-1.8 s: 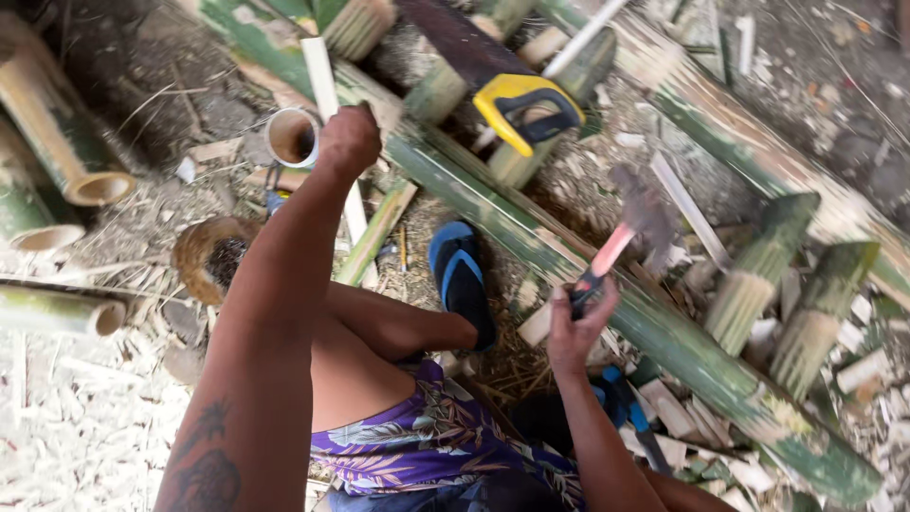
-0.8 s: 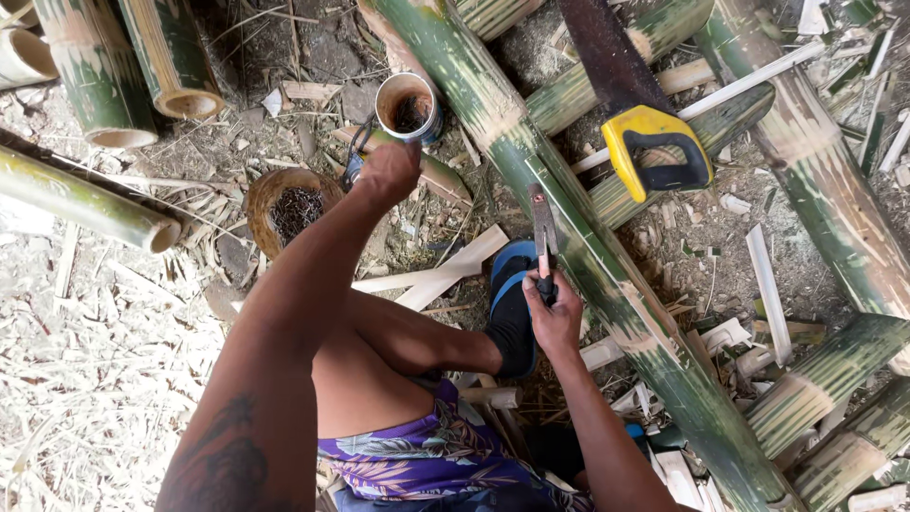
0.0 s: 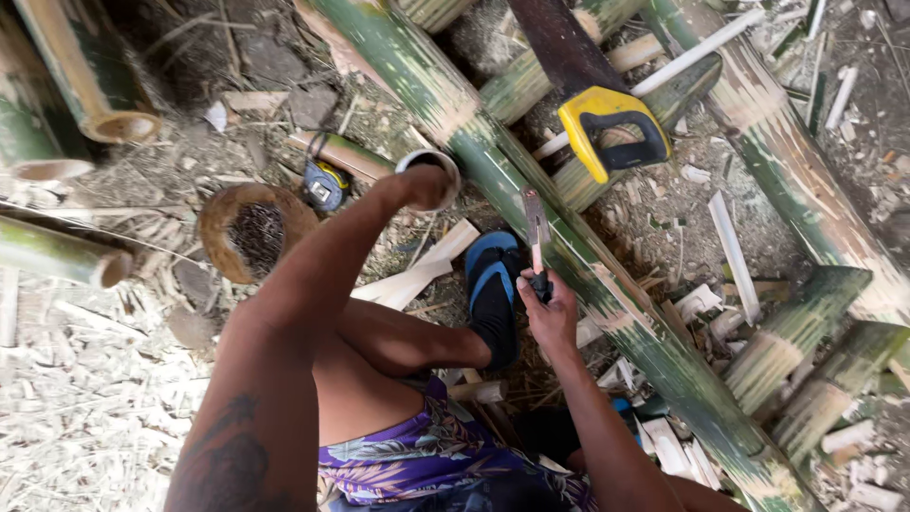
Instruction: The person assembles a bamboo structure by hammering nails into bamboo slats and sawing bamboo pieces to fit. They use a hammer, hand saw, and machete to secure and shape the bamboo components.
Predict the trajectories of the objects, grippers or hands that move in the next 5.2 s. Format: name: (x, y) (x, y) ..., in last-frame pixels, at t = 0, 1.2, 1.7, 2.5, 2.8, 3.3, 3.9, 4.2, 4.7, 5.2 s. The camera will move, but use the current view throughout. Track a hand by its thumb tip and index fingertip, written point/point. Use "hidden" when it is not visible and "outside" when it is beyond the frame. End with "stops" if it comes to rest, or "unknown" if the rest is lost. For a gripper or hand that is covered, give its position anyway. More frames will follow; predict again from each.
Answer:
claw hammer with red and black handle: (536, 245) (554, 208) (568, 200) (549, 194) (561, 201) (554, 193) (555, 197) (563, 196) (575, 188) (603, 242)
white and blue nail cup: (429, 176) (414, 196) stops
thin narrow bamboo strip: (580, 256) (580, 256) (563, 225) (584, 255) (590, 263) (596, 260) (559, 230) (559, 230) (553, 219) (565, 238)
left hand: (427, 200)/(433, 201) (416, 190)/(406, 185) (499, 156)/(502, 152) (506, 164)/(510, 154) (507, 165)/(511, 153) (504, 169)/(513, 159) (421, 204)/(418, 195) (415, 199)/(405, 193) (550, 196)/(549, 195) (543, 205)/(547, 200)
right hand: (522, 282)/(526, 277) (557, 248)/(570, 237) (565, 240)/(570, 241) (559, 247)/(567, 218) (561, 250)/(573, 227) (556, 246)/(565, 236) (551, 237)/(570, 234) (554, 234)/(570, 239) (552, 228)/(565, 228) (599, 292)/(605, 276)

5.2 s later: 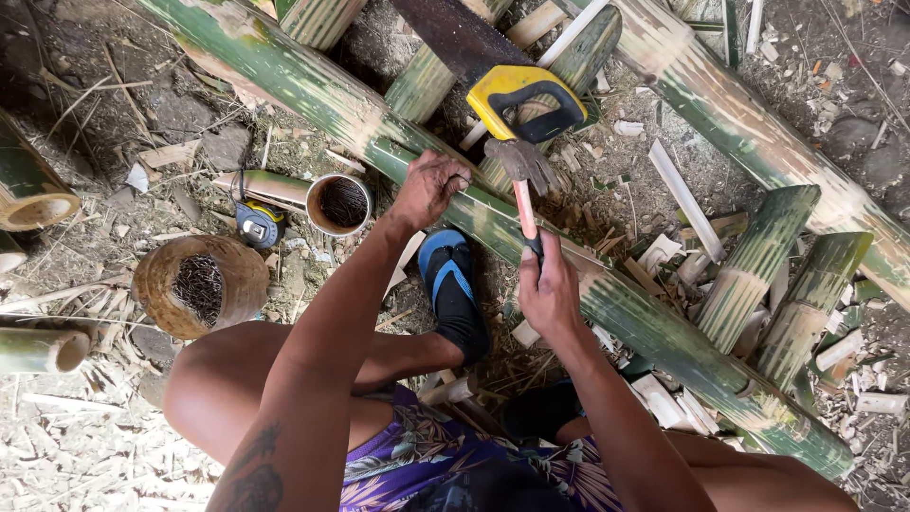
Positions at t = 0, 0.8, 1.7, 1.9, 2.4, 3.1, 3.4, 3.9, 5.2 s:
claw hammer with red and black handle: (523, 203) (530, 204) (518, 182) (508, 181) (505, 181) (514, 173) (535, 186) (527, 218) (504, 186)
thin narrow bamboo strip: (495, 208) (496, 198) (494, 198) (494, 198) (494, 198) (502, 199) (504, 202) (501, 204) (481, 192)
left hand: (466, 180)/(469, 174) (462, 183)/(467, 178) (354, 200)/(349, 193) (359, 207)/(353, 200) (361, 212)/(351, 202) (492, 181)/(494, 179) (485, 183)/(487, 182) (485, 185)/(489, 180) (348, 193)/(341, 189)
right hand: (530, 253)/(533, 236) (531, 254)/(537, 236) (513, 219)/(524, 222) (505, 217)/(516, 220) (504, 217)/(516, 214) (508, 214)/(512, 213) (536, 232)/(546, 206) (539, 267)/(540, 261) (504, 222)/(518, 225)

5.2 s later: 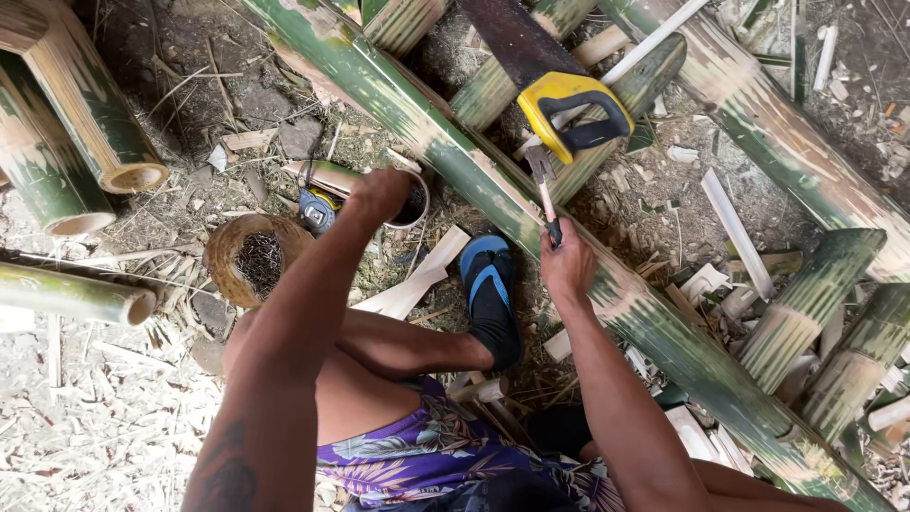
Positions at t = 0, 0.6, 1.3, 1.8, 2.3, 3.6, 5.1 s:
claw hammer with red and black handle: (546, 196) (549, 198) (572, 206) (579, 248) (601, 255) (718, 337) (794, 352)
thin narrow bamboo strip: (523, 203) (523, 203) (494, 168) (484, 150) (485, 151) (594, 258) (615, 266)
left hand: (399, 194)/(393, 190) (405, 194)/(399, 200) (544, 211)/(547, 202) (545, 216)/(546, 207) (537, 217)/(548, 209) (587, 254)/(601, 245) (651, 273)/(639, 278)
right hand: (543, 230)/(557, 234) (542, 230)/(555, 241) (564, 243)/(579, 222) (585, 300)/(591, 283) (596, 295)/(605, 280) (679, 351)/(685, 348) (751, 347)/(761, 354)

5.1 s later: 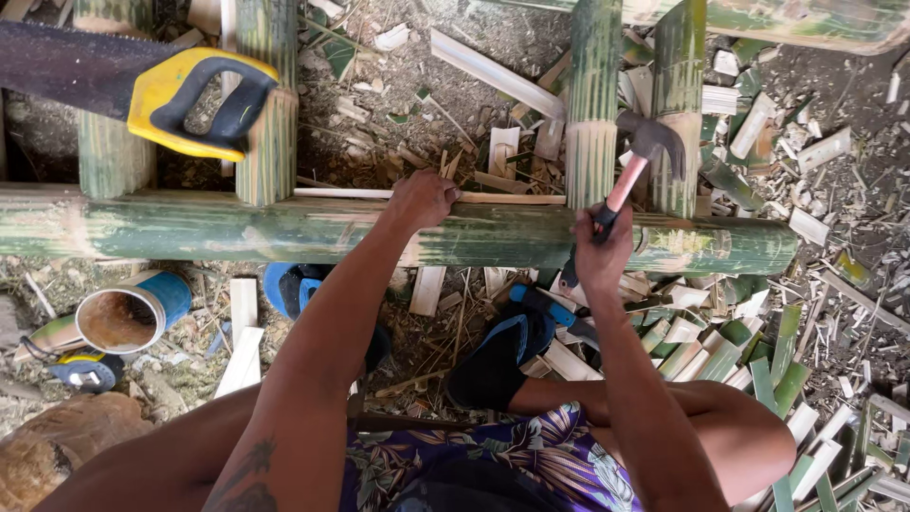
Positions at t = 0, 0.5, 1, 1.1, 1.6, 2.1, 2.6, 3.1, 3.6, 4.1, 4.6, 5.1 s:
claw hammer with red and black handle: (623, 185) (452, 150) (465, 156) (465, 159) (409, 88) (373, 88) (371, 83) (377, 124) (392, 66) (391, 99) (382, 149) (527, 78)
left hand: (454, 190)/(452, 199) (439, 194)/(451, 188) (420, 196)/(406, 181) (420, 201)/(409, 204) (416, 194)/(404, 206) (410, 203)/(402, 212) (401, 203)/(403, 206) (420, 190)/(401, 210) (422, 194)/(400, 219) (429, 196)/(406, 214) (426, 194)/(404, 215) (455, 202)/(442, 158)
right hand: (581, 210)/(596, 207) (464, 189)/(472, 173) (471, 196)/(488, 187) (474, 198)/(492, 188) (416, 101)/(424, 106) (389, 108)/(387, 110) (390, 107)/(388, 109) (403, 138)/(398, 138) (411, 95)/(396, 94) (398, 121)/(384, 116) (404, 162)/(396, 160) (530, 102)/(535, 85)

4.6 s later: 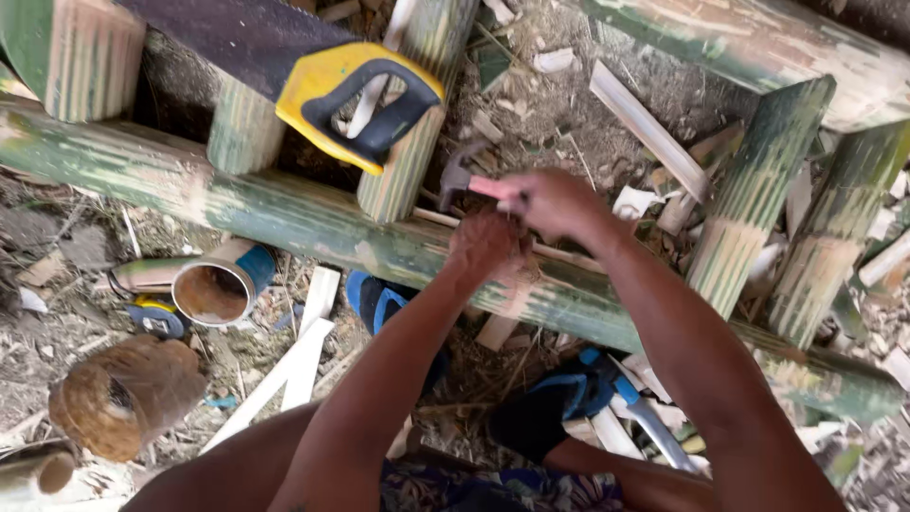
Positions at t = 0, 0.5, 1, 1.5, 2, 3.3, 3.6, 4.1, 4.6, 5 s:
claw hammer with red and black handle: (493, 188) (678, 161) (747, 216) (708, 235) (742, 140) (715, 188) (711, 127) (636, 217) (688, 137) (628, 211)
thin narrow bamboo strip: (537, 247) (537, 249) (532, 239) (537, 247) (537, 253) (539, 247) (526, 240) stops
left hand: (524, 241)/(495, 255) (557, 261)/(553, 211) (639, 325)/(621, 239) (635, 340)/(615, 260) (636, 338)/(614, 267) (644, 340)/(635, 256) (658, 341)/(644, 260) stops
right hand: (514, 207)/(503, 200) (676, 187)/(683, 168) (752, 238)/(762, 232) (739, 246)/(751, 256) (732, 178)/(739, 188) (720, 212)/(719, 202) (697, 150)/(705, 153) (649, 224)/(647, 219) (685, 165)/(673, 166) (646, 231)/(636, 231)

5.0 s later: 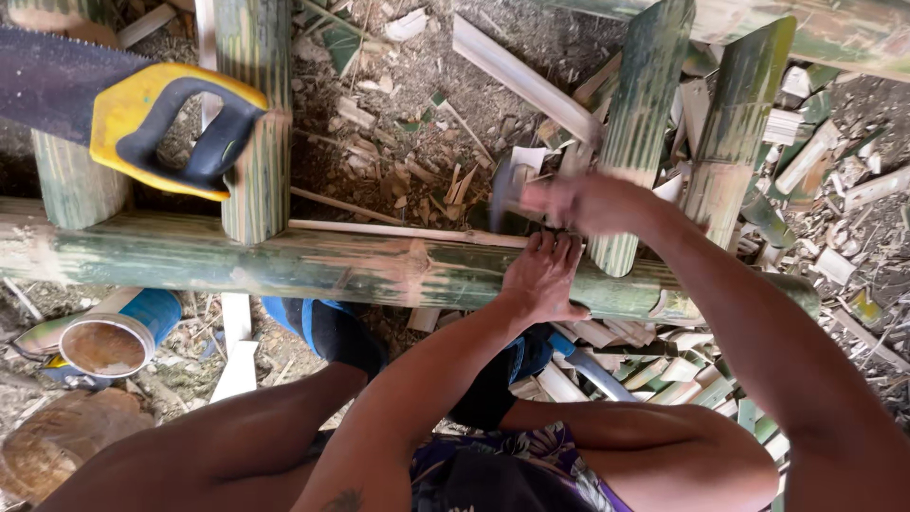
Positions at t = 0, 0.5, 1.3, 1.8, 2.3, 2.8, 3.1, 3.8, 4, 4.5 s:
claw hammer with red and black handle: (537, 196) (488, 187) (513, 110) (479, 180) (358, 250) (304, 293) (418, 263) (549, 164) (540, 125) (512, 160)
thin narrow bamboo strip: (432, 235) (465, 240) (465, 245) (461, 243) (486, 247) (486, 247) (486, 247) (468, 235) stops
left hand: (584, 324)/(569, 242) (572, 327)/(562, 239) (570, 331)/(557, 250) (566, 328)/(555, 252) (188, 297)/(190, 290) (183, 313)/(186, 307) (212, 301)/(231, 281) (459, 204)/(453, 205) stops
right hand: (557, 216)/(549, 216) (484, 170)/(480, 175) (502, 162)/(498, 145) (494, 192)/(493, 187) (363, 275)/(384, 268) (306, 318)/(328, 303) (419, 286)/(437, 280) (558, 181)/(558, 176) (544, 149)/(547, 156) (539, 179)/(537, 182)

